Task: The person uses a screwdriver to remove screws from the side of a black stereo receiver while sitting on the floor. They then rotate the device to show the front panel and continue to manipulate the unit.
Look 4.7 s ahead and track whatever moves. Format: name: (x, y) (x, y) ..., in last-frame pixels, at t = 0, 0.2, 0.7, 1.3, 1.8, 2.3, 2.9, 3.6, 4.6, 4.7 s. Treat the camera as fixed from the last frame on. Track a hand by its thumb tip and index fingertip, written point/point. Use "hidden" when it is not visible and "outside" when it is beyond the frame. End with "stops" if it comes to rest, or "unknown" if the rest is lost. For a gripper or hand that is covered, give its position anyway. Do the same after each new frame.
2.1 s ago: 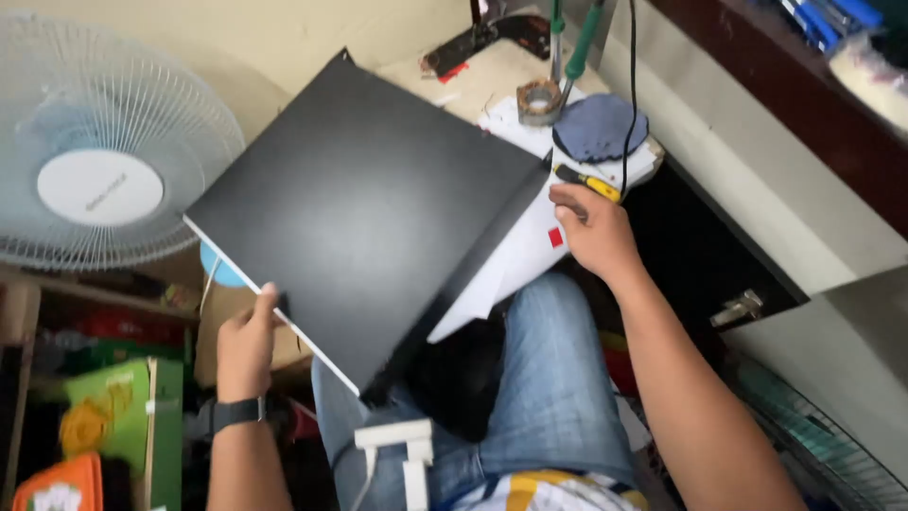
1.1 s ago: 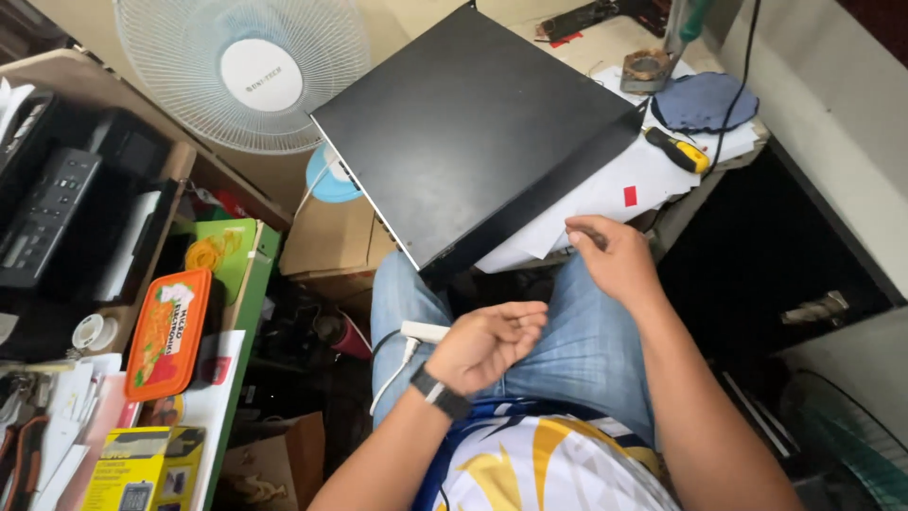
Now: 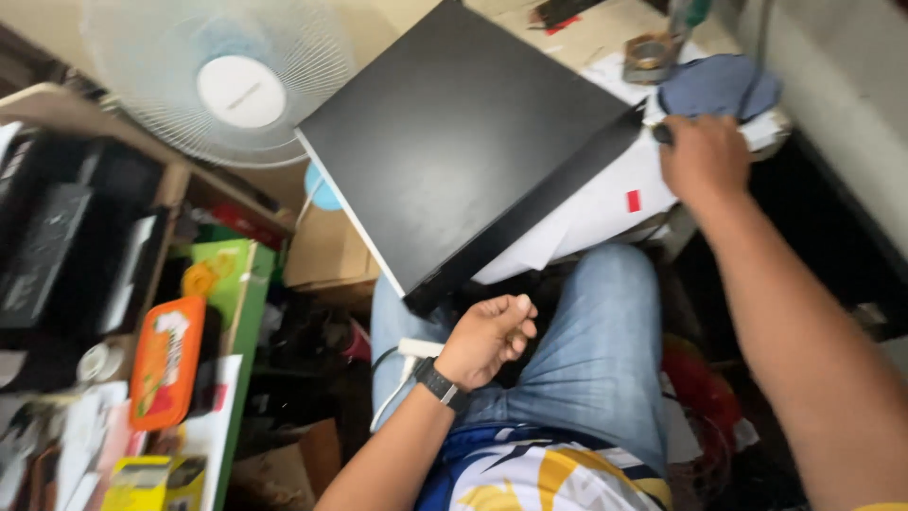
yellow and black screwdriver: (664, 133) (683, 142) (667, 259) (616, 371) (638, 361) (679, 353) (685, 355) (613, 311) (600, 306) (600, 304)
left hand: (526, 297)/(529, 316) (503, 305)/(514, 318) (501, 320)/(502, 323) (514, 265)/(519, 266) (540, 263)/(541, 257) (570, 239)/(571, 237) (567, 264)/(569, 256) (527, 219)/(532, 213) (548, 224)/(553, 233) (556, 236)/(570, 224)
right hand: (666, 147)/(667, 123) (689, 159)/(686, 125) (680, 284)/(676, 239) (631, 394)/(611, 354) (651, 383)/(634, 344) (694, 382)/(676, 339) (703, 380)/(682, 340) (621, 331)/(616, 303) (648, 332)/(638, 296) (645, 323)/(624, 302)

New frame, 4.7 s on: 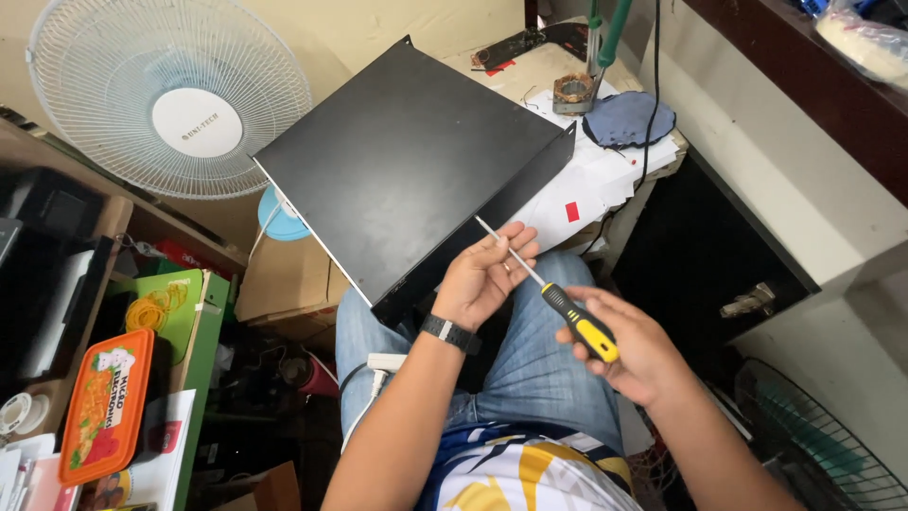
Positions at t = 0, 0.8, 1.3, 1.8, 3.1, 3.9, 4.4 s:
left hand: (507, 236)/(518, 226) (513, 226)/(508, 246) (519, 238)/(525, 234) (520, 230)/(515, 248) (499, 233)/(497, 219) (479, 224)/(487, 220) (485, 219)/(489, 216)
right hand: (589, 303)/(569, 289) (599, 292)/(565, 292) (606, 283)/(576, 285) (614, 282)/(577, 296) (540, 272)/(527, 263) (528, 283)/(537, 270) (538, 284)/(545, 274)

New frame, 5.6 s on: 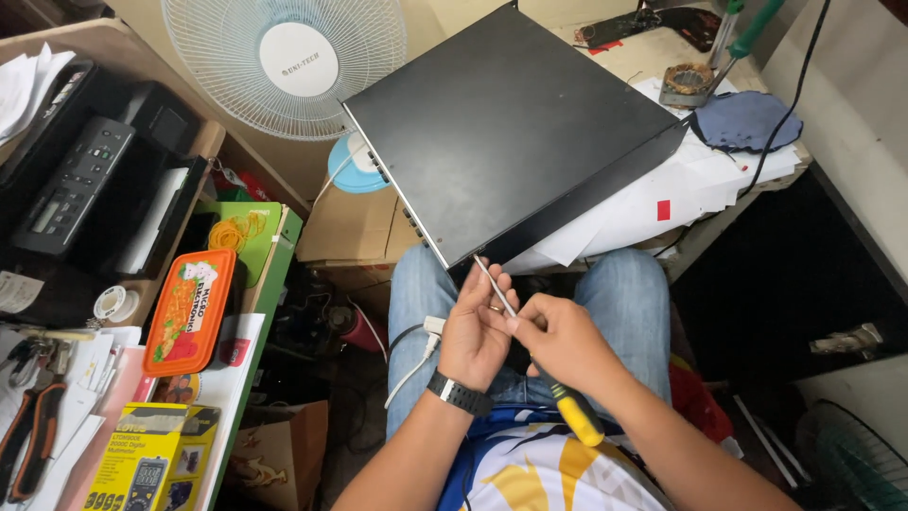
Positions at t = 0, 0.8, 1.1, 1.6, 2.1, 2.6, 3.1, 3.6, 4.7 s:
yellow and black screwdriver: (539, 355) (528, 364) (540, 361) (543, 355) (546, 345) (536, 355) (541, 355) (587, 371) (759, 159)
left hand: (487, 275)/(484, 258) (484, 271)/(509, 265) (498, 273)/(495, 282) (495, 279)/(503, 273) (498, 270)/(496, 278) (490, 264)/(498, 270) (495, 279)/(503, 274) (547, 287)/(556, 281) (603, 272)/(613, 278)
right hand: (515, 324)/(515, 332) (527, 346)/(514, 318) (514, 352)/(509, 347) (529, 358)/(523, 342) (571, 357)/(544, 341) (550, 353)/(526, 342) (553, 341)/(534, 344) (579, 340)/(561, 341) (767, 160)/(739, 158)

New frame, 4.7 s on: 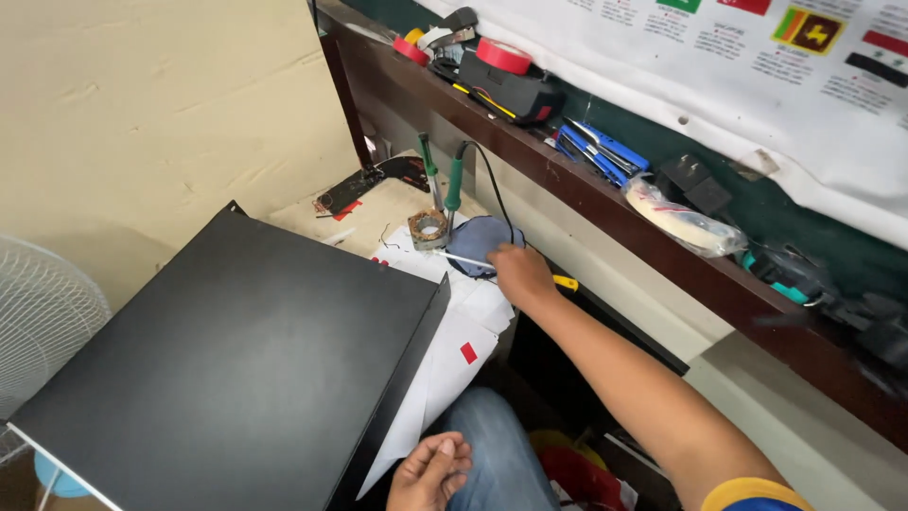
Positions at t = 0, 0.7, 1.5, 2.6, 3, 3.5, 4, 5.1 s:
yellow and black screwdriver: (511, 270) (490, 272) (500, 270) outside outside (517, 494) (575, 445) (567, 417)
left hand: (450, 440)/(461, 437) (449, 438)/(461, 434) (439, 434)/(452, 429) outside outside (417, 427)/(418, 422) (445, 353)/(449, 350) (450, 348)/(454, 345)
right hand: (516, 269)/(497, 273) (488, 270)/(471, 266) (485, 273)/(486, 269) outside outside (503, 492)/(483, 449) (573, 461)/(544, 417) (572, 427)/(542, 402)

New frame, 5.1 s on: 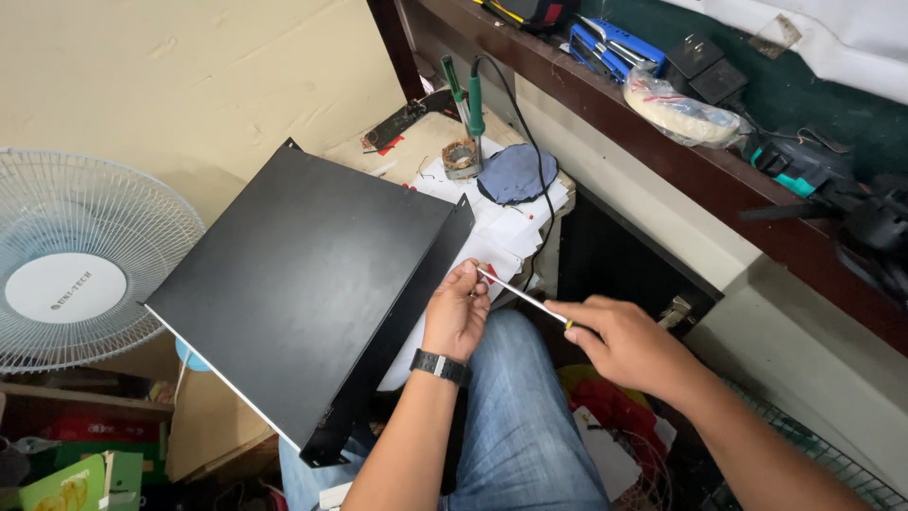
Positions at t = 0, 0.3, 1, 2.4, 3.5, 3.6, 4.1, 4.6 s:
yellow and black screwdriver: (570, 324) (561, 297) (554, 244) (554, 241) (553, 239) (552, 243) (553, 247) (518, 412)
left hand: (472, 262)/(476, 260) (466, 246)/(472, 246) (467, 228)/(466, 215) (495, 203)/(513, 214) (506, 216)/(512, 212) (507, 217)/(512, 215) (479, 356)/(492, 324) (409, 374)/(417, 374)
right hand: (573, 332)/(548, 310) (560, 309)/(546, 288) (553, 256)/(544, 238) (587, 225)/(572, 224) (573, 256)/(563, 235) (566, 259)/(546, 225) (569, 266)/(536, 234) (527, 433)/(500, 394)

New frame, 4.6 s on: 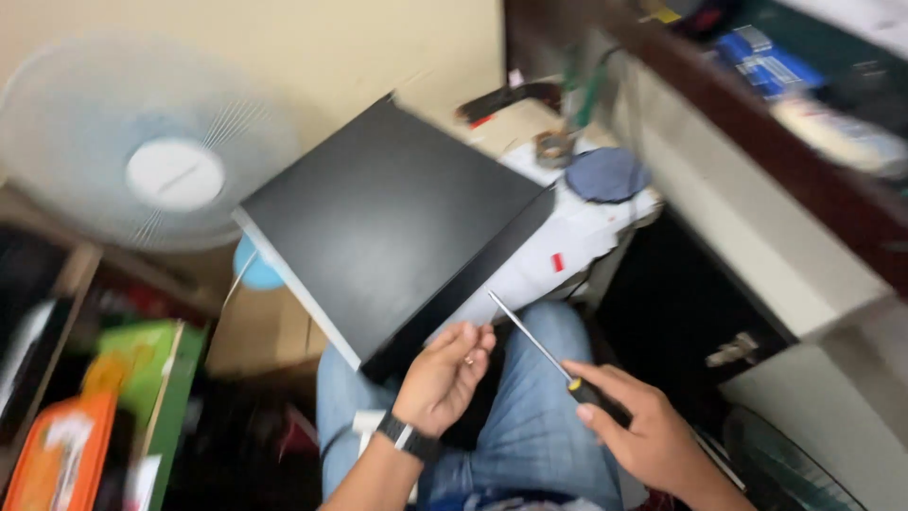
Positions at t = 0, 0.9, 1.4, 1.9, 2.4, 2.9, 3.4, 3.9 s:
yellow and black screwdriver: (577, 386) (533, 435) (524, 439) (506, 448) (522, 444) (558, 349) (557, 341) (553, 336)
left hand: (471, 327)/(477, 331) (422, 359)/(419, 342) (423, 357)/(423, 347) (420, 373)/(421, 367) (439, 379)/(435, 362) (484, 300)/(473, 274) (478, 294)/(468, 271) (474, 286)/(469, 268)
right hand: (582, 407)/(562, 365) (542, 458)/(517, 415) (533, 467)/(512, 422) (511, 471)/(493, 430) (528, 467)/(510, 426) (563, 364)/(546, 333) (564, 355)/(544, 324) (559, 351)/(540, 321)

